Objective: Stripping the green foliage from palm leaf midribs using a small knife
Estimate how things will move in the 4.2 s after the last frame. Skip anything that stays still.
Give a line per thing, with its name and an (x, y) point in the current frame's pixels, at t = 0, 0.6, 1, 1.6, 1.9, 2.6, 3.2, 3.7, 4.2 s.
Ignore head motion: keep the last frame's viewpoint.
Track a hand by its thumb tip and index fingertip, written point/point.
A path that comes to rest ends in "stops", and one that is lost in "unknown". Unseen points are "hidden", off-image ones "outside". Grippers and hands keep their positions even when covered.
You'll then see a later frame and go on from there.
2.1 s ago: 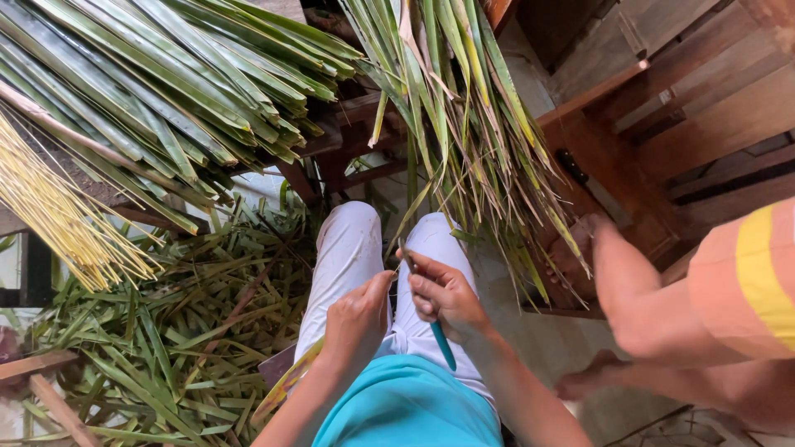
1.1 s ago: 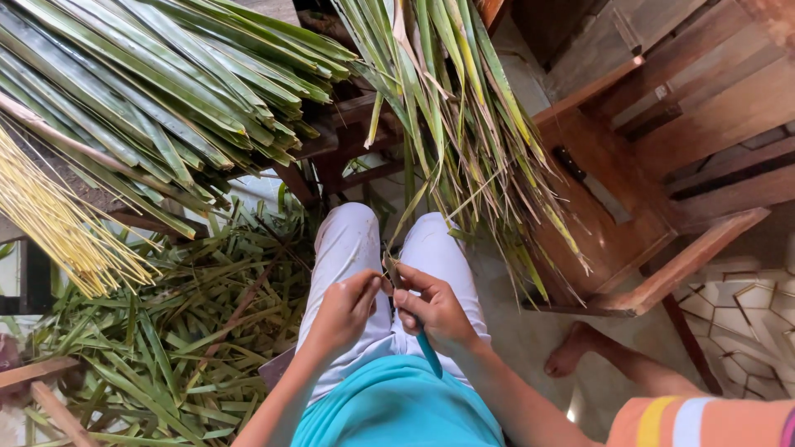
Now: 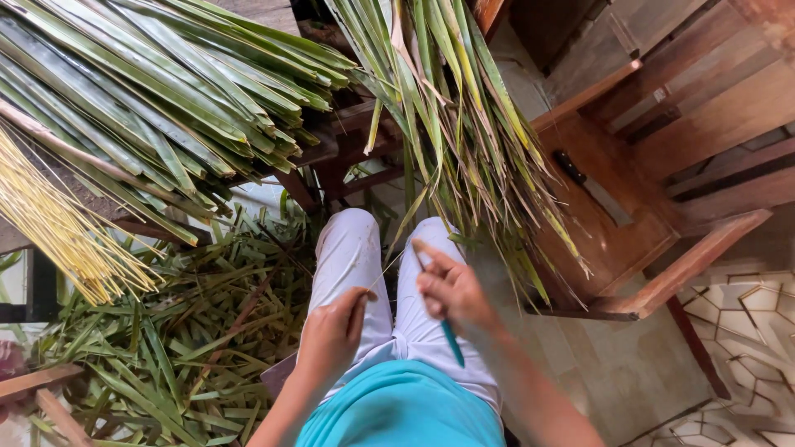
small knife with teal handle: (439, 310) (482, 273) (434, 314) (452, 299) (489, 272) (458, 298) (429, 320) stops
yellow-green palm leaflet with midrib: (342, 317) (343, 317) (361, 303) (367, 306) (363, 302) (375, 287) (395, 274) (397, 278) (400, 273)
left hand: (364, 304)/(372, 302) (365, 304)/(373, 301) (393, 303)/(400, 278) (379, 302)/(391, 282) (369, 304)/(381, 288) (382, 294)/(392, 288) (389, 290)/(396, 286) (385, 290)/(391, 288) (389, 289)/(390, 292)
right hand: (420, 280)/(417, 240) (469, 239)/(464, 207) (418, 281)/(410, 250) (434, 271)/(423, 239) (484, 234)/(483, 203) (443, 267)/(439, 229) (413, 291)/(403, 255) (408, 295)/(402, 256) (413, 299)/(402, 260)

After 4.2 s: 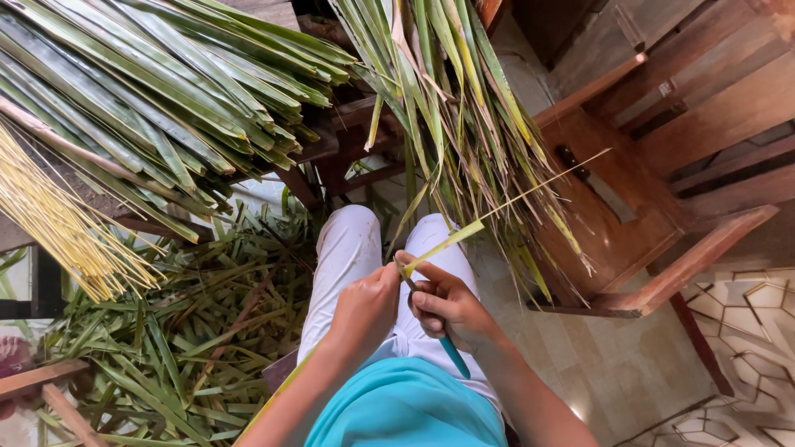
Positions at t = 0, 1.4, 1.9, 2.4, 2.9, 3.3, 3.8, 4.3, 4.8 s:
small knife with teal handle: (431, 318) (469, 268) (430, 306) (467, 267) (451, 286) (419, 313) (465, 278) (432, 304) (456, 284)
yellow-green palm leaflet with midrib: (400, 271) (359, 295) (391, 267) (369, 283) (381, 279) (385, 271) (378, 287) (380, 276) (370, 279)
left hand: (389, 287)/(390, 290) (355, 303)/(368, 285) (395, 276)/(397, 286) (372, 291)/(380, 296) (375, 287)/(384, 271) (380, 283)/(388, 259) (382, 293)/(386, 295) (382, 288)/(384, 302) (370, 288)/(380, 292)
right hand: (413, 297)/(402, 258) (454, 235)/(448, 210) (412, 274)/(406, 249) (453, 234)/(448, 206) (432, 255)/(422, 227) (402, 287)/(391, 256) (448, 244)/(438, 216) (411, 280)/(394, 256) (436, 244)/(422, 221)

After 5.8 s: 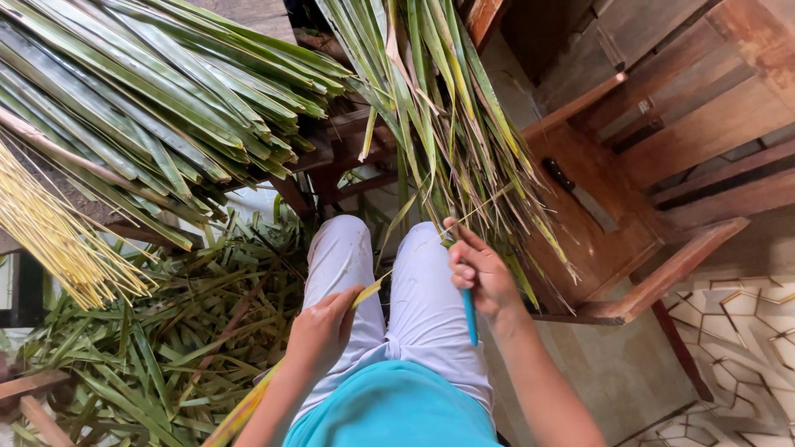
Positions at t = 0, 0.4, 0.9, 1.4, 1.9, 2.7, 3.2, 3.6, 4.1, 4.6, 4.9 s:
small knife with teal handle: (465, 284) (438, 298) (427, 302) (417, 318) (416, 318) (426, 319) (425, 313) (425, 319) (418, 309) (418, 312) (425, 304)
yellow-green palm leaflet with midrib: (363, 296) (364, 289) (379, 259) (394, 267) (399, 274) (401, 265) (408, 258) (401, 264) (407, 261) (408, 263) (401, 261)
left hand: (352, 306)/(362, 289) (360, 304)/(367, 298) (376, 278)/(390, 273) (388, 281)/(387, 286) (381, 292)/(384, 292) (393, 281)/(393, 277) (387, 282)/(396, 267) (384, 281)/(388, 272) (391, 287)/(393, 283) (389, 287)/(388, 283) (391, 283)/(395, 276)
right hand: (457, 246)/(446, 222) (427, 262)/(415, 239) (414, 280)/(404, 258) (396, 298)/(394, 255) (399, 292)/(391, 258) (410, 290)/(401, 258) (412, 278)/(402, 258) (407, 291)/(395, 262) (404, 282)/(397, 252) (403, 288)/(399, 254) (410, 280)/(402, 264)

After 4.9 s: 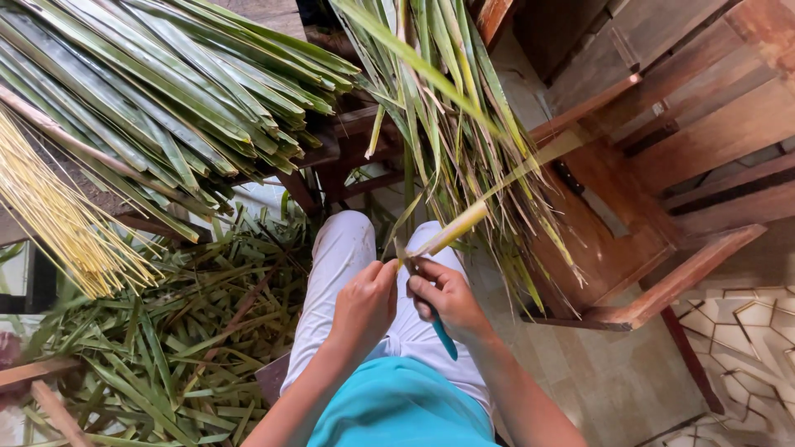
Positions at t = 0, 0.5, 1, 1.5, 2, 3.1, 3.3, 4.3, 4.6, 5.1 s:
small knife with teal handle: (426, 302) (417, 299) (394, 289) (428, 275) (415, 292) (425, 311) (457, 283) (414, 324) (452, 290) (478, 269)
yellow-green palm leaflet with midrib: (404, 258) (396, 261) (379, 265) (383, 277) (379, 260) (387, 266) (386, 272) (390, 261) stops
left hand: (392, 279)/(397, 272) (381, 286)/(388, 271) (372, 287)/(372, 287) (364, 304)/(376, 284) (368, 280)/(364, 254) (379, 285)/(382, 293) (366, 296)/(372, 303) (359, 291)/(370, 267) (352, 291)/(359, 267) (337, 302)/(350, 278)
right hand: (412, 277)/(405, 261) (401, 276)/(397, 254) (386, 286)/(380, 267) (417, 251)/(415, 255) (399, 271)/(395, 235) (408, 284)/(394, 259) (437, 252)/(424, 228) (396, 290)/(382, 264) (434, 257)/(419, 230) (466, 235)/(455, 208)

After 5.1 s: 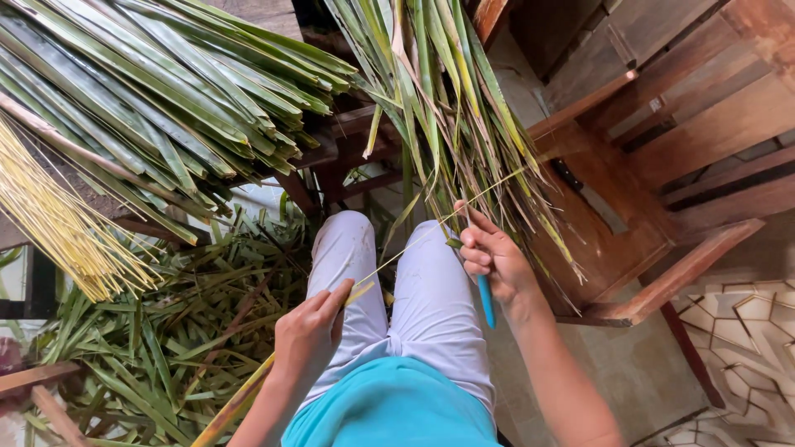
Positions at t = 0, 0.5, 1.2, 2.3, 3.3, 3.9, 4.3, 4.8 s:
small knife with teal handle: (478, 269) (463, 276) (436, 297) (412, 314) (437, 279) (439, 274) (406, 315) (447, 279)
yellow-green palm leaflet with midrib: (385, 263) (387, 266) (393, 253) (414, 256) (396, 238) (406, 247) (416, 233) (407, 236)
left hand: (338, 304)/(351, 280) (352, 306)/(361, 286) (364, 299)/(375, 292) (378, 290)/(382, 278) (351, 296)/(351, 270) (367, 305)/(373, 298) (361, 297)/(367, 269) (342, 300)/(348, 273)
right hand: (466, 235)/(455, 208) (454, 240)/(441, 218) (422, 264)/(416, 234) (393, 285)/(385, 270) (429, 242)/(415, 232) (425, 243)/(418, 219) (389, 290)/(376, 261) (429, 249)/(414, 225)

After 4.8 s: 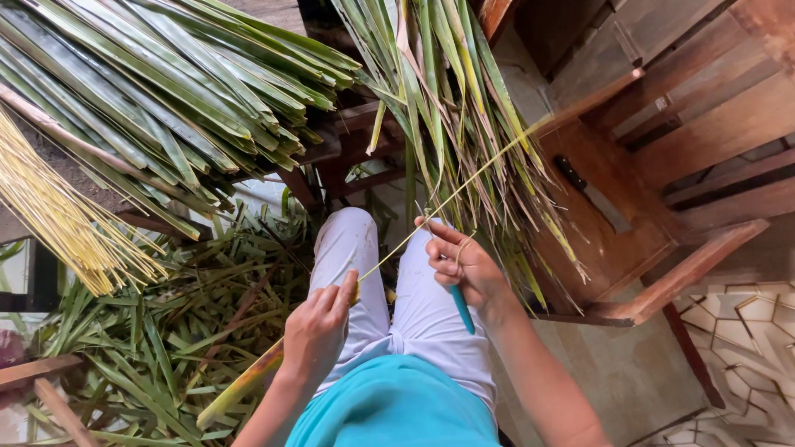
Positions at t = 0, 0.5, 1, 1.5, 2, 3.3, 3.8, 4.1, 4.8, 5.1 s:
small knife with teal handle: (450, 278) (459, 267) (418, 314) (408, 322) (464, 273) (404, 326) (405, 304) (413, 293) (437, 262) (397, 304)
yellow-green palm leaflet with midrib: (410, 235) (408, 235) (417, 223) (423, 222) (406, 232) (437, 221) (443, 221) (439, 213) (414, 195) (429, 202)
left hand: (343, 298)/(350, 270) (337, 299)/(345, 275) (362, 292)/(369, 288) (362, 290)/(375, 267) (335, 306)/(344, 288) (366, 295)/(371, 288) (369, 290)/(374, 281) (364, 294)/(374, 273) (358, 287)/(350, 261) (374, 288)/(366, 258)
right hand: (431, 248)/(416, 224) (446, 231)/(431, 211) (401, 279)/(389, 255) (392, 288)/(381, 263) (453, 234)/(440, 211) (383, 294)/(375, 263) (384, 283)/(381, 284) (395, 277)/(387, 269) (424, 240)/(427, 213) (381, 287)/(376, 255)

